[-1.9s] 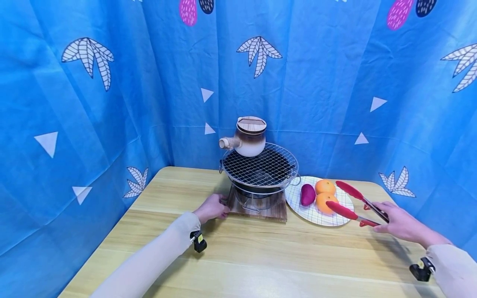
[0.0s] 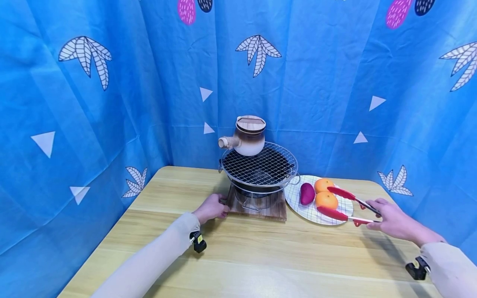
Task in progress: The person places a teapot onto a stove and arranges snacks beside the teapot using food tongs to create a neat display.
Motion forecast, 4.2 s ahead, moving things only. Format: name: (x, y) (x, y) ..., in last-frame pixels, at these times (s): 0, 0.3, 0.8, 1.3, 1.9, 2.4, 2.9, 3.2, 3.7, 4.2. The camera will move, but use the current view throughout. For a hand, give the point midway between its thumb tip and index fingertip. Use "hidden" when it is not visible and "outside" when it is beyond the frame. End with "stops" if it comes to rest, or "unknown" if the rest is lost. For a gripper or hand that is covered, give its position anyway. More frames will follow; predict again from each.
red-tipped metal food tongs: (351, 209) (352, 210) (352, 209) (352, 207) (353, 197) (352, 187) (350, 176) (346, 167) (339, 160) (332, 156)
orange mandarin: (326, 202) (326, 202) (326, 201) (326, 200) (327, 190) (325, 181) (323, 170) (318, 162) (312, 155) (304, 151)
right hand: (364, 215) (364, 215) (364, 214) (364, 213) (365, 204) (364, 193) (363, 181) (358, 173) (351, 164) (341, 161)

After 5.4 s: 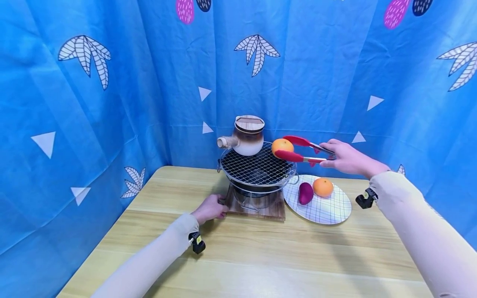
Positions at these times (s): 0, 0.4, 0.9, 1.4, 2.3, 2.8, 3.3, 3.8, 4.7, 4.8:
red-tipped metal food tongs: (307, 152) (302, 152) (300, 149) (297, 148) (298, 149) (306, 152) (320, 157) (330, 161) (342, 173) (344, 175)
orange mandarin: (282, 149) (278, 148) (278, 147) (274, 146) stops
right hand: (317, 156) (312, 154) (309, 152) (305, 151) (308, 153) (317, 156) (331, 161) (341, 167) (353, 179) (354, 180)

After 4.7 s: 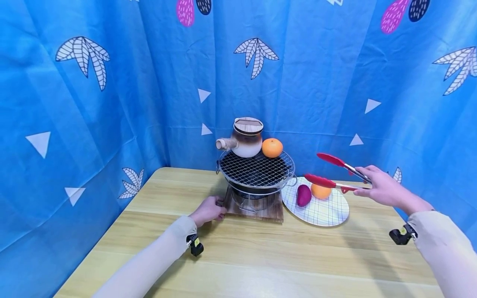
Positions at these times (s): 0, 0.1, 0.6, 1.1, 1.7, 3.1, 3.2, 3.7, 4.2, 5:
red-tipped metal food tongs: (340, 175) (342, 177) (344, 183) (345, 187) (346, 191) (346, 195) stops
right hand: (351, 181) (352, 182) (354, 189) (356, 193) (357, 196) (357, 202) stops

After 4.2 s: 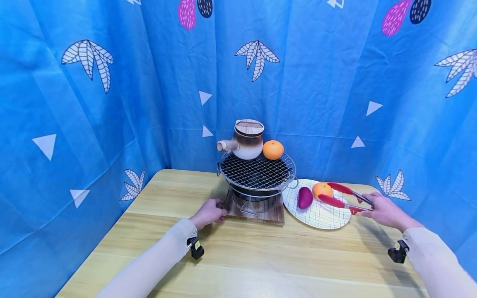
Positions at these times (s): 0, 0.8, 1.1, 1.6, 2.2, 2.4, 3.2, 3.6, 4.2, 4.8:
red-tipped metal food tongs: (349, 199) (351, 198) (352, 196) (353, 190) (351, 184) (350, 182) (345, 173) (344, 169) (338, 164) (326, 163)
orange mandarin: (323, 192) (324, 190) (324, 188) (324, 181) (322, 176) (321, 174) (314, 166) (312, 162) (305, 157) (294, 157)
right hand: (359, 206) (361, 204) (362, 202) (364, 196) (362, 190) (362, 188) (356, 179) (356, 175) (350, 170) (338, 168)

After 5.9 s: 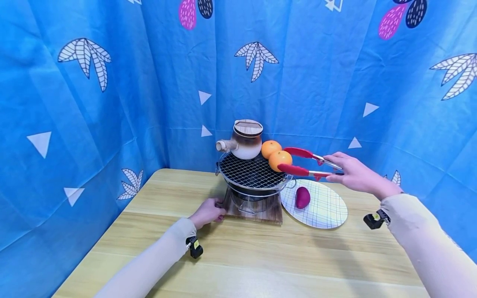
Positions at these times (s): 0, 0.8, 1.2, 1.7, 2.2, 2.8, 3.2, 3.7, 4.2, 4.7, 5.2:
red-tipped metal food tongs: (312, 165) (308, 168) (312, 168) (323, 171) (332, 176) (338, 185) (339, 191) (338, 195) (336, 202) (332, 206) (330, 208)
right hand: (322, 169) (320, 172) (323, 173) (333, 176) (344, 183) (349, 192) (351, 197) (348, 201) (347, 208) (343, 212) (339, 216)

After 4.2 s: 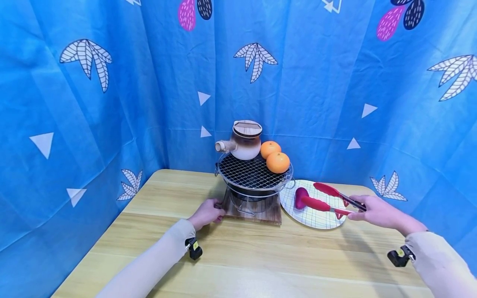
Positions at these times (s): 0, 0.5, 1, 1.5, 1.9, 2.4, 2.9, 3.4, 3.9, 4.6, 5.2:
red-tipped metal food tongs: (335, 202) (331, 206) (328, 208) (326, 207) (323, 206) (322, 205) (322, 204) (323, 205) (325, 203) (330, 198) (337, 191)
purple sweet potato: (301, 198) (301, 198) (301, 198) (301, 196) (301, 197) (300, 196) (299, 197) (300, 197) (300, 195) (304, 189) (307, 182)
right hand: (346, 208) (342, 212) (338, 216) (335, 214) (333, 212) (332, 211) (332, 210) (333, 210) (334, 208) (340, 203) (348, 198)

